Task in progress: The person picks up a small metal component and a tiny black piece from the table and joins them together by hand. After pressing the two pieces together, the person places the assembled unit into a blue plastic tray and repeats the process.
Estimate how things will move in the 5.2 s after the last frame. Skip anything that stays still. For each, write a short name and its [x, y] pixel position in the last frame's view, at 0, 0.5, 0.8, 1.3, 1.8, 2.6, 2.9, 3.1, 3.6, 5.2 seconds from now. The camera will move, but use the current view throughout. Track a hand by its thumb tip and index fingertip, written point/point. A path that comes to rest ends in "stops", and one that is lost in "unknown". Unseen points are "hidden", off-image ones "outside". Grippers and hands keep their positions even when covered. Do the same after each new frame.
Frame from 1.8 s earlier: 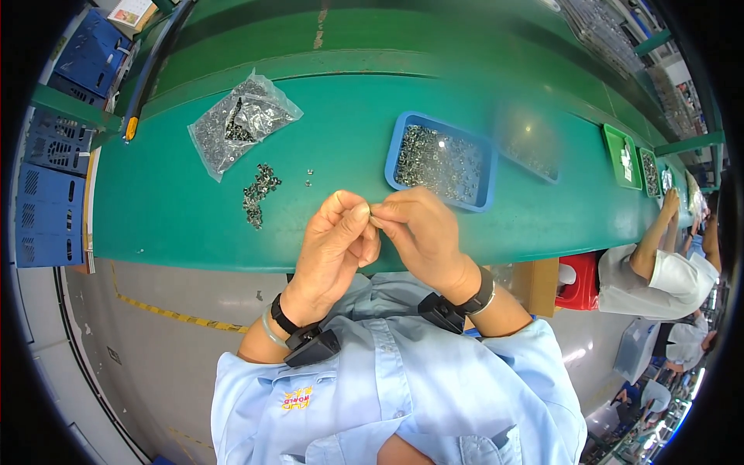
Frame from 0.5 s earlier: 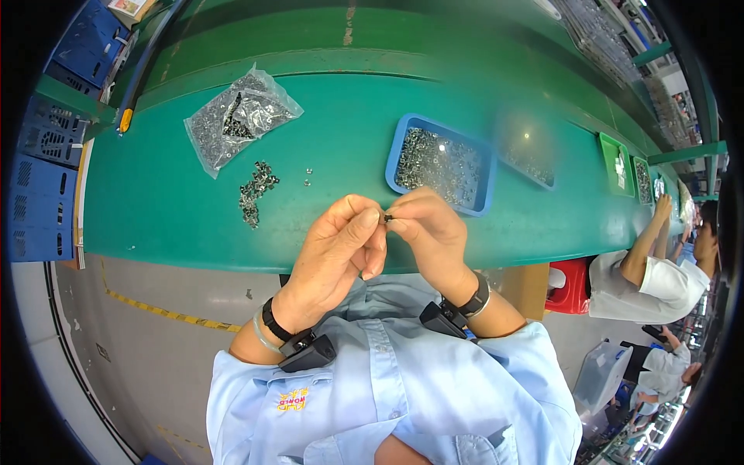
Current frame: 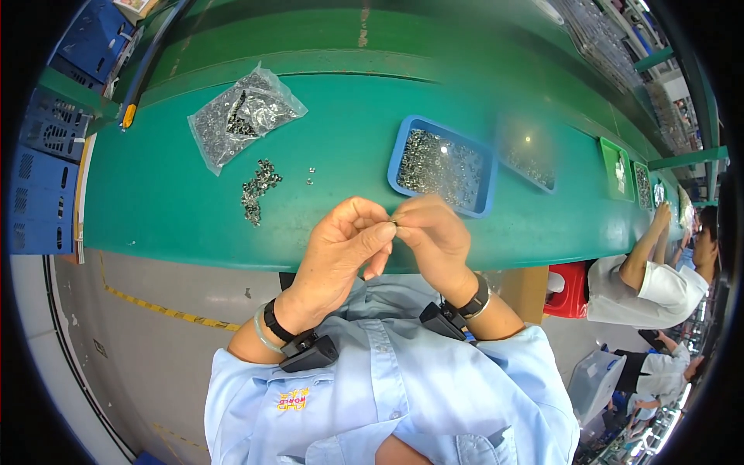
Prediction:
small dark metal component: [312, 170] [312, 170] [321, 182] [339, 207] [370, 211] [368, 214] [370, 218] [372, 222] [385, 222] hidden
left hand: [386, 224]/[386, 221] [339, 226]/[348, 224] [311, 224]/[320, 222] [322, 208]/[336, 206] [355, 210]/[368, 212] [355, 210]/[367, 210] [357, 211]/[366, 217] [360, 215]/[366, 222] [375, 216]/[377, 224] [349, 220]/[357, 224]
right hand: [395, 231]/[400, 223] [397, 165]/[400, 157] [322, 172]/[328, 161] [347, 214]/[341, 198] [377, 219]/[380, 203] [374, 222]/[379, 210] [376, 226]/[380, 215] [378, 233]/[383, 224] [393, 233]/[397, 225] [434, 179]/[438, 171]

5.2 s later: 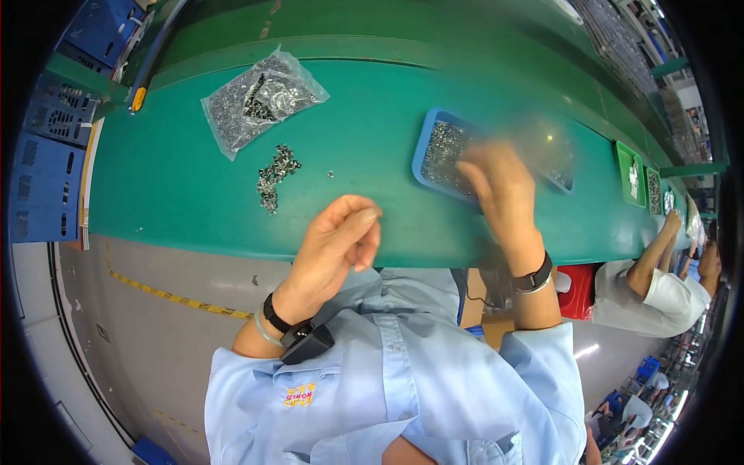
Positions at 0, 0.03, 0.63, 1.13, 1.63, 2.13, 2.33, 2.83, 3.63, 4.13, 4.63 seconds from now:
small dark metal component: [330, 173] [330, 173] [331, 183] [388, 209] [394, 215] [396, 215] [396, 215] [402, 215] [412, 220] [417, 230] [410, 222]
left hand: [371, 210]/[379, 215] [359, 213]/[367, 216] [308, 209]/[321, 210] [373, 203]/[385, 206] [384, 215]/[393, 214] [387, 212]/[392, 214] [386, 208]/[392, 213] [390, 208]/[393, 213] [398, 208]/[404, 216] [400, 216]/[411, 224] [403, 212]/[407, 224]
right hand: [458, 172]/[463, 164] [457, 165]/[462, 157] [340, 185]/[348, 172] [388, 218]/[391, 199] [399, 222]/[402, 207] [401, 224]/[407, 209] [398, 225]/[405, 212] [406, 225]/[409, 214] [417, 227]/[423, 220] [416, 235]/[427, 227] [412, 230]/[421, 220]

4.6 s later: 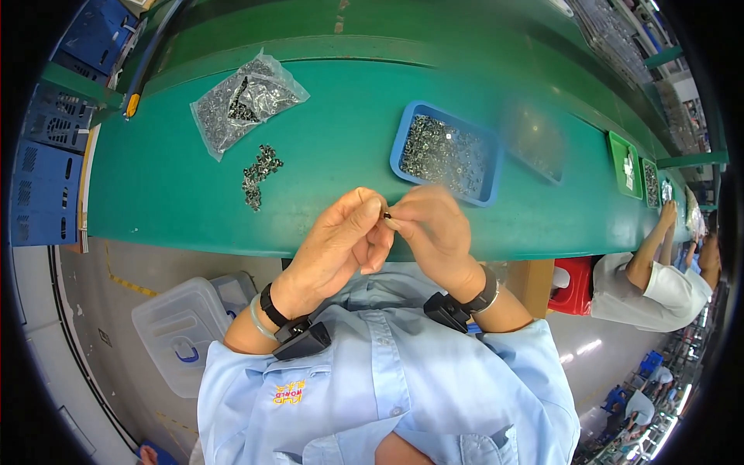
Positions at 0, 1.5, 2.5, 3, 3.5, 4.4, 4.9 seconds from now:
small dark metal component: hidden [322, 167] [353, 195] [372, 199] [370, 209] [382, 197] [382, 205]
left hand: [378, 205]/[384, 218] [266, 200]/[262, 177] [334, 189]/[349, 196] [359, 192]/[371, 199] [359, 197]/[367, 204] [365, 192]/[376, 198] [365, 196]/[374, 207]
right hand: [391, 224]/[397, 214] [338, 150]/[335, 141] [358, 204]/[358, 188] [380, 206]/[383, 194] [376, 215]/[379, 207] [386, 206]/[390, 197] [386, 210]/[391, 202]

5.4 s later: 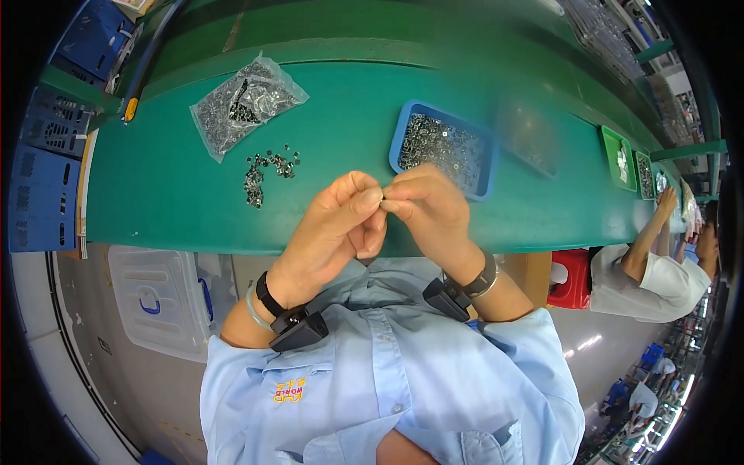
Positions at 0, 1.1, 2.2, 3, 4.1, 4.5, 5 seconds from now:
small dark metal component: hidden hidden hidden [307, 171] [339, 180] [347, 182] [359, 183]
left hand: [368, 186]/[377, 198] [373, 182]/[383, 198] [231, 131]/[252, 126] [287, 181]/[297, 185] [324, 179]/[338, 174] [331, 182]/[348, 181] [348, 175]/[355, 185]
right hand: [385, 205]/[391, 197] [396, 200]/[399, 191] [466, 129]/[470, 121] [320, 178]/[316, 163] [347, 188]/[340, 171] [358, 188]/[355, 174] [367, 192]/[368, 182]

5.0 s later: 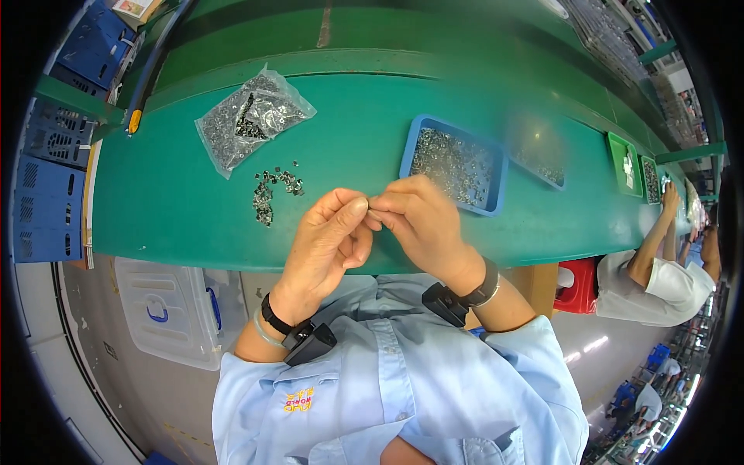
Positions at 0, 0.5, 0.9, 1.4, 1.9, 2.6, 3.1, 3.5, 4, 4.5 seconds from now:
small dark metal component: [369, 206] [378, 215] [387, 218] [384, 226] [385, 225] hidden hidden hidden hidden hidden
small dark metal component: hidden [322, 213] [322, 213] [322, 213] [322, 213] [322, 213] [326, 218] [353, 214] [378, 212] [382, 216]
left hand: [357, 199]/[365, 207] [365, 206]/[370, 213] [363, 209]/[379, 215] [367, 216]/[375, 221] [370, 207]/[378, 221] [293, 224]/[303, 222] [295, 221]/[308, 223] [340, 207]/[349, 221] [365, 202]/[376, 217] [369, 206]/[377, 215]
right hand: [377, 214]/[377, 204] [382, 223]/[387, 212] [390, 225]/[396, 213] [388, 234]/[392, 225] [389, 231]/[395, 221] [411, 176]/[407, 163] [335, 224]/[332, 210] [361, 221]/[360, 206] [384, 219]/[388, 207] [387, 224]/[391, 212]

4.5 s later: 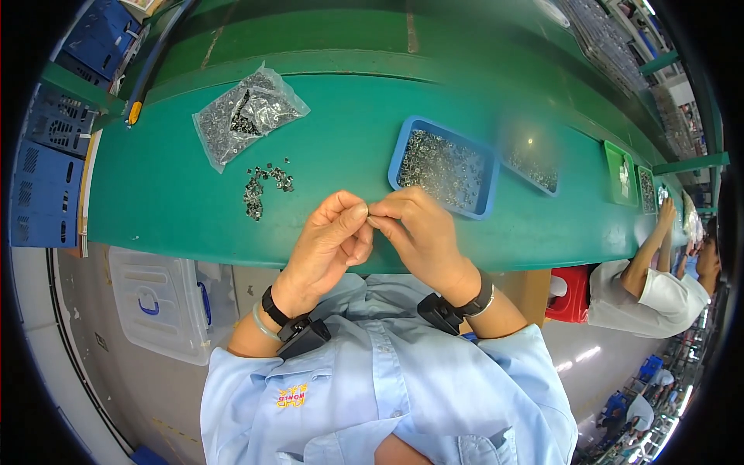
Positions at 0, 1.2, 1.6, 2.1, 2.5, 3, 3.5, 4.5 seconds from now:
small dark metal component: [369, 214] [374, 221] [374, 218] [380, 215] [383, 217] [395, 209] hidden hidden
small dark metal component: [286, 160] [286, 160] [286, 160] [286, 160] [286, 160] [286, 160] [286, 160] [348, 208]
left hand: [356, 203]/[364, 213] [358, 210]/[365, 222] [362, 208]/[368, 221] [368, 208]/[376, 217] [369, 213]/[378, 216] [371, 215]/[382, 211] [298, 219]/[311, 212] [331, 197]/[346, 209]
right hand: [374, 223]/[378, 210] [378, 230]/[382, 221] [381, 226]/[385, 217] [383, 223]/[388, 216] [387, 226]/[391, 217] [406, 213]/[411, 206] [315, 159]/[309, 148] [360, 215]/[352, 192]

